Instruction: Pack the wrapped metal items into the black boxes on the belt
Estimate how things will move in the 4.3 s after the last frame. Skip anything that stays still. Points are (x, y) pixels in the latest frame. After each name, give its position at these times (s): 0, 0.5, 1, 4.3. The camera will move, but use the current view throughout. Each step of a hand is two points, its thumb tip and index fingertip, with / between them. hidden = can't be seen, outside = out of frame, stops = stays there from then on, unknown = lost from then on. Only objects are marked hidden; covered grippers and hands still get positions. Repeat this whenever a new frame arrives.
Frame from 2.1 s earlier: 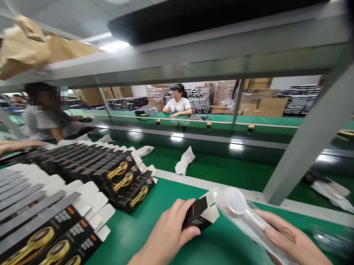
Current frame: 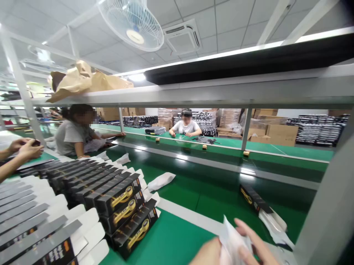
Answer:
white-wrapped metal item: (235, 244) outside outside outside

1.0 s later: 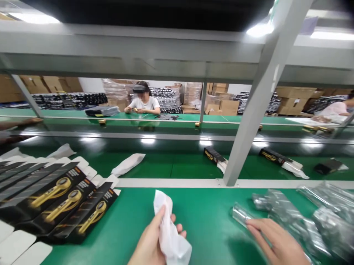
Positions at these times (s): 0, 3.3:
white-wrapped metal item: (170, 232) (202, 231)
clear plastic tray: (246, 219) (208, 235)
left hand: (169, 206)/(174, 222) (177, 257)/(171, 223)
right hand: (248, 232)/(243, 224) (212, 230)/(204, 233)

